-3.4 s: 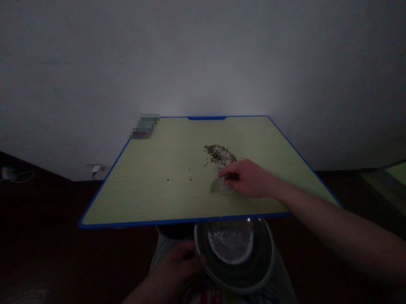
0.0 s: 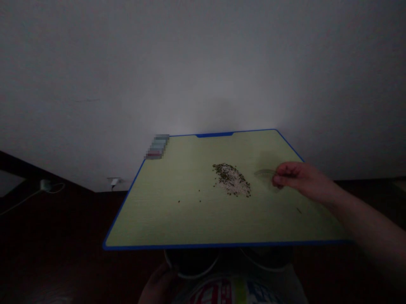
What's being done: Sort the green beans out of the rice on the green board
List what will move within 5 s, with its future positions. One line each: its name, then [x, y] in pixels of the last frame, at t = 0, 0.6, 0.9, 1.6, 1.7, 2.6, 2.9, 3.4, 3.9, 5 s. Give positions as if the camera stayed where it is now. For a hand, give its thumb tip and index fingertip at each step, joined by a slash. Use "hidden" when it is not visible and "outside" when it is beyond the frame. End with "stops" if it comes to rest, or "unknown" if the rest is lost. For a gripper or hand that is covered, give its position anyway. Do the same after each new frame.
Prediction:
clear plastic protractor: [267, 178] [228, 163] [217, 168] [212, 155] [214, 149] [200, 182] [197, 188] [226, 197] [221, 200] [192, 236]
pile of green beans and rice: [232, 180] [234, 179] [229, 180] [226, 185] [226, 185] [222, 187] [218, 192] [217, 186] [216, 185] [210, 186]
left hand: [179, 264]/[181, 262] [180, 266]/[185, 262] [182, 264]/[185, 261] [181, 263]/[186, 261] [181, 265]/[185, 261] [183, 264]/[189, 257] [182, 266]/[187, 260] [179, 269]/[181, 251] [177, 271]/[178, 249] [179, 274]/[180, 249]
right hand: [272, 178]/[277, 181] [231, 161]/[229, 159] [221, 167]/[218, 164] [215, 155]/[212, 152] [215, 149]/[213, 146] [201, 180]/[196, 177] [201, 184]/[195, 182] [233, 202]/[223, 200] [228, 203]/[221, 200] [201, 230]/[193, 231]

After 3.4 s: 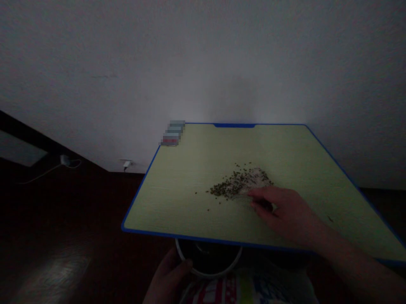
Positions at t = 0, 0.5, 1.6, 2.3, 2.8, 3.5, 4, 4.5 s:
clear plastic protractor: [247, 194] [240, 197] [209, 230] [192, 174] [192, 211] [210, 224] [231, 210] [228, 192]
right hand: [256, 201]/[244, 197] [250, 201]/[240, 196] [219, 225]/[210, 225] [199, 176]/[194, 172] [201, 206]/[192, 205] [217, 218]/[208, 218] [243, 212]/[233, 210] [237, 195]/[228, 188]

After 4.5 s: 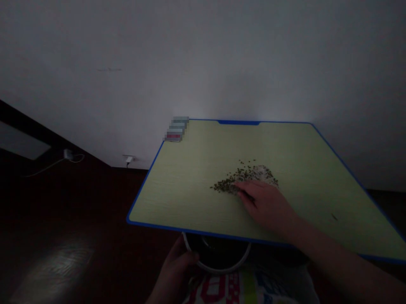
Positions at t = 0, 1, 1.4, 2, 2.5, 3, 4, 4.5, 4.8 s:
clear plastic protractor: [232, 188] [228, 186] [226, 186] [224, 187] [225, 190] [220, 198] [223, 195] [213, 216] [215, 225]
right hand: [241, 191]/[233, 185] [236, 189]/[228, 184] [234, 191]/[225, 185] [232, 189]/[224, 185] [233, 191]/[224, 187] [230, 196]/[221, 193] [233, 196]/[224, 191] [223, 212]/[214, 210] [228, 221]/[218, 218]

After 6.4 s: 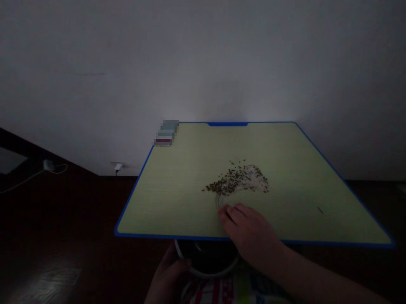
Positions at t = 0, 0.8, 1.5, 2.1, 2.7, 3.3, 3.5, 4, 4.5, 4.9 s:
clear plastic protractor: [224, 200] [259, 206] [223, 177] [227, 183] [238, 195] [231, 197] [234, 193] [231, 195] [227, 200] [226, 197]
pile of green beans and rice: [241, 179] [241, 179] [233, 179] [234, 178] [238, 179] stops
right hand: [229, 222]/[218, 211] [282, 213]/[265, 211] [233, 185]/[225, 176] [235, 186]/[228, 179] [244, 200]/[237, 193] [243, 201]/[233, 195] [243, 197]/[234, 191] [242, 199]/[232, 193] [240, 203]/[230, 198] [238, 201]/[228, 196]

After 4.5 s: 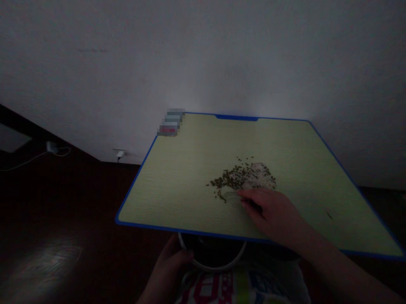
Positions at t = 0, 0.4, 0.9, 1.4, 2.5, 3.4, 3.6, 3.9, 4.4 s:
clear plastic protractor: [232, 197] [231, 193] [231, 193] [228, 200] [228, 196] [229, 194] [230, 192] [227, 193] [213, 201]
right hand: [246, 202]/[235, 195] [244, 198]/[233, 193] [244, 197]/[232, 192] [242, 203]/[230, 198] [239, 200]/[229, 194] [242, 199]/[231, 192] [242, 197]/[231, 190] [239, 197]/[227, 191] [223, 200]/[212, 195]

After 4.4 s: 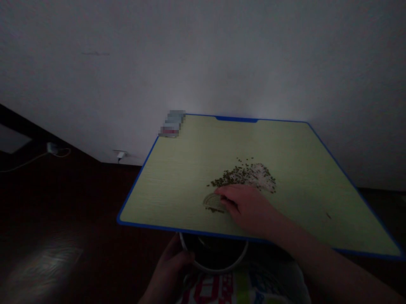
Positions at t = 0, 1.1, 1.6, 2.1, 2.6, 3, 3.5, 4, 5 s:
clear plastic protractor: [214, 202] [208, 223] [212, 225] [219, 198] [234, 185] [216, 180] [214, 192] [225, 204] [216, 198]
right hand: [224, 200]/[213, 196] [220, 218]/[207, 213] [225, 223]/[212, 220] [230, 206]/[220, 197] [242, 190]/[234, 181] [226, 183]/[217, 176] [227, 194]/[215, 188] [239, 206]/[226, 201] [228, 201]/[218, 195]

